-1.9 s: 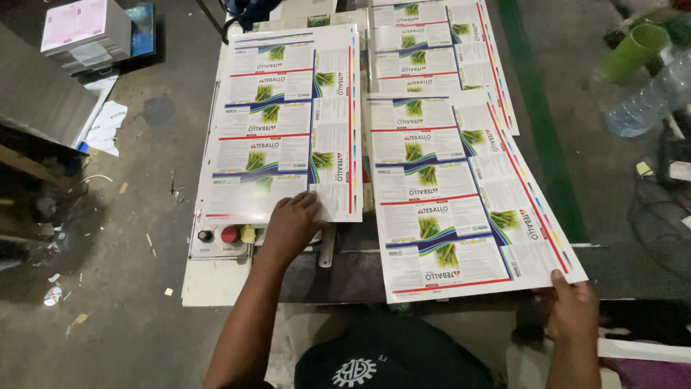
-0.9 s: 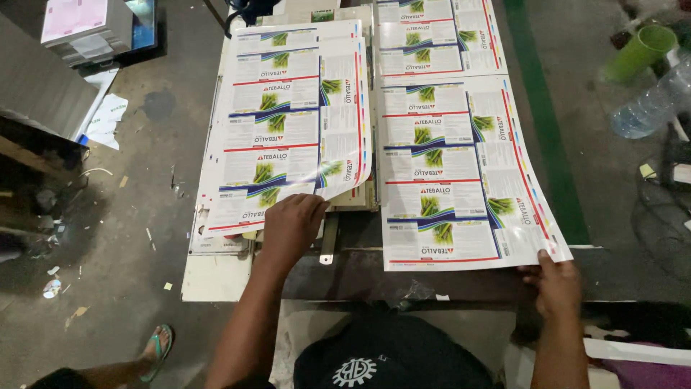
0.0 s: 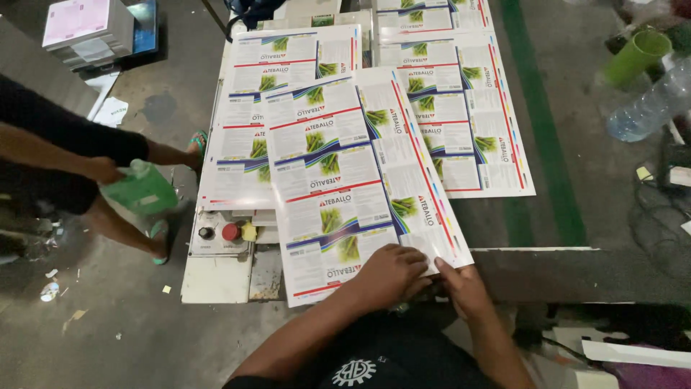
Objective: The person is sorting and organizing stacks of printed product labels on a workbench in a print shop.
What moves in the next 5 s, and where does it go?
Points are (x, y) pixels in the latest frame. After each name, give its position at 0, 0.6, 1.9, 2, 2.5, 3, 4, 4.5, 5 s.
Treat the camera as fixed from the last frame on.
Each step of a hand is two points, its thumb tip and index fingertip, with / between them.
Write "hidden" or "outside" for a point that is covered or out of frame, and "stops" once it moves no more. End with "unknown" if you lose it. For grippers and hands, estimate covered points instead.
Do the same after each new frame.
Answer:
printed label sheet: (356, 182) (445, 186) (464, 160) (462, 152) (460, 137) (448, 95) (362, 41) (362, 41) hidden
printed label sheet: (259, 113) (259, 113) (290, 124) (288, 125) (280, 126) (275, 126) (404, 157) (438, 171) (419, 140)
left hand: (425, 279)/(418, 268) (336, 217)/(315, 186) (312, 211)/(309, 212) (313, 211)/(309, 213) (307, 210)/(309, 212) (304, 208)/(307, 209) (340, 344)/(375, 335) (325, 243)/(336, 242) (282, 189)/(281, 189)
right hand: (441, 261)/(435, 252) (529, 265)/(531, 255) (531, 236)/(534, 227) (526, 223)/(527, 215) (524, 207)/(524, 200) (506, 150)/(504, 145) (509, 248)/(507, 241) (542, 277)/(544, 266) (521, 227)/(521, 220)

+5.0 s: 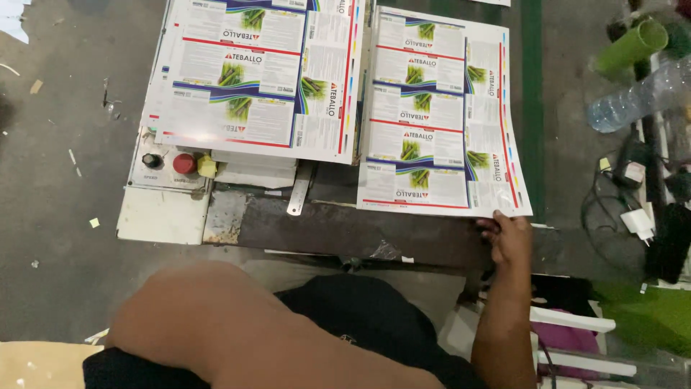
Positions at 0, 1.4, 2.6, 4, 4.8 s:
printed label sheet: (441, 113) outside outside outside hidden
printed label sheet: (259, 59) (306, 64) (500, 125) outside outside
printed label sheet: hidden hidden (293, 65) (394, 133) (530, 165)
printed label sheet: hidden hidden hidden (252, 59) (301, 75)
left hand: (270, 146)/(267, 145) (324, 185)/(314, 161) (336, 188)/(322, 151) (413, 232)/(414, 216) (335, 186)/(332, 175)
right hand: (497, 211)/(497, 204) (454, 232)/(453, 217) (497, 215)/(495, 208) (423, 215)/(414, 215) (518, 247)/(520, 239)

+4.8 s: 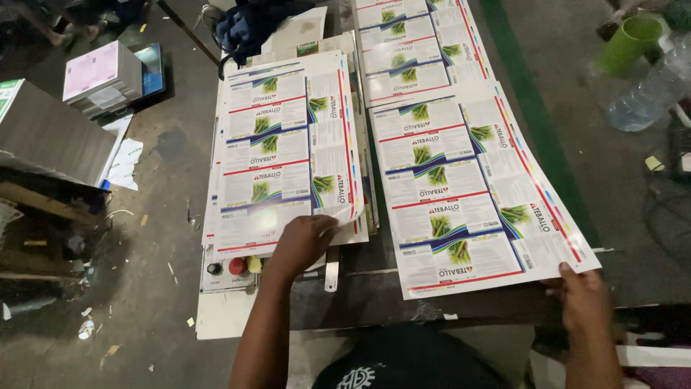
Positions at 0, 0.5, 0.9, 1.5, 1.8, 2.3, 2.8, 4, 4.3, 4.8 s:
printed label sheet: (473, 186) (453, 160) (407, 58) (407, 58) (407, 58) (407, 58) (407, 58) (407, 58) (407, 58) hidden
printed label sheet: (286, 157) (291, 167) (294, 178) (351, 198) (398, 197) (470, 198) (455, 172) (404, 54) stops
printed label sheet: hidden hidden hidden (245, 167) (245, 167) (271, 167) (276, 165) (269, 199) (314, 216) (428, 191)
left hand: (337, 238)/(334, 229) (329, 231)/(329, 227) (343, 242)/(342, 236) (405, 270)/(403, 251) (345, 240)/(340, 221) (332, 237)/(330, 226) (321, 223)/(316, 223) (382, 245)/(380, 238) (417, 274)/(413, 258) (363, 268)/(351, 235)
right hand: (561, 265)/(562, 256) (532, 223)/(531, 217) (510, 218)/(508, 210) (452, 255)/(444, 251) (510, 244)/(505, 238) (574, 268)/(571, 262) (548, 254)/(546, 248) (445, 246)/(440, 234) (431, 252)/(421, 251) (534, 247)/(532, 240)

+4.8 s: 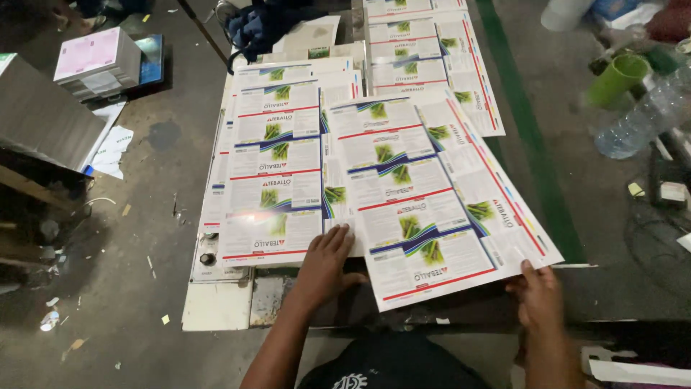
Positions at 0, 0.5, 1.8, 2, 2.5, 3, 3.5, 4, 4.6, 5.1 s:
printed label sheet: (434, 197) (471, 201) (468, 105) (468, 105) (468, 105) (468, 105) (468, 105) (468, 105) hidden hidden
printed label sheet: (286, 168) (295, 158) (359, 201) (383, 207) (471, 215) (479, 213) (465, 182) (440, 78) stops
printed label sheet: hidden hidden (293, 139) (293, 139) (293, 139) (307, 140) (318, 164) (330, 199) (379, 212) (459, 211)
left hand: (360, 271)/(351, 237) (325, 230)/(325, 224) (408, 281)/(404, 262) (361, 242)/(359, 228) (332, 235)/(329, 213) (311, 202)/(309, 201) (336, 230)/(333, 227) (389, 264)/(389, 257) (359, 242)/(358, 232) (327, 233)/(320, 215)
right hand: (524, 262)/(522, 256) (551, 291)/(549, 284) (435, 271)/(429, 265) (476, 268)/(471, 264) (557, 291)/(557, 283) (558, 302)/(557, 296) (526, 264)/(524, 257) (459, 279)/(453, 266) (484, 272)/(478, 268) (559, 290)/(557, 283)

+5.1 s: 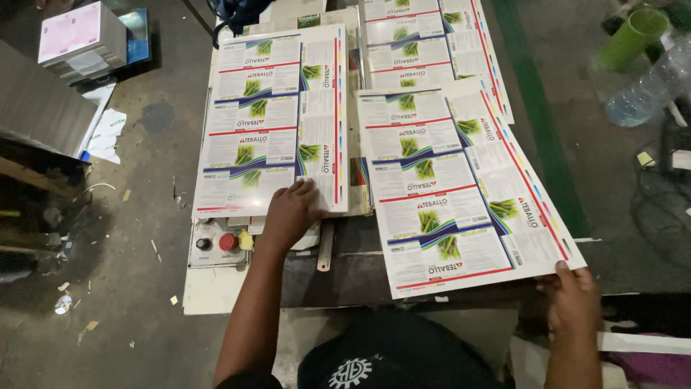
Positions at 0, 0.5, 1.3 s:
printed label sheet: (459, 186) (478, 190) (455, 147)
printed label sheet: (273, 124) (275, 125) (290, 143)
left hand: (323, 213)/(316, 195) (310, 189)/(307, 187) (330, 211)/(327, 207)
right hand: (560, 262)/(558, 255) (571, 279)/(567, 272) (533, 229)/(530, 224)

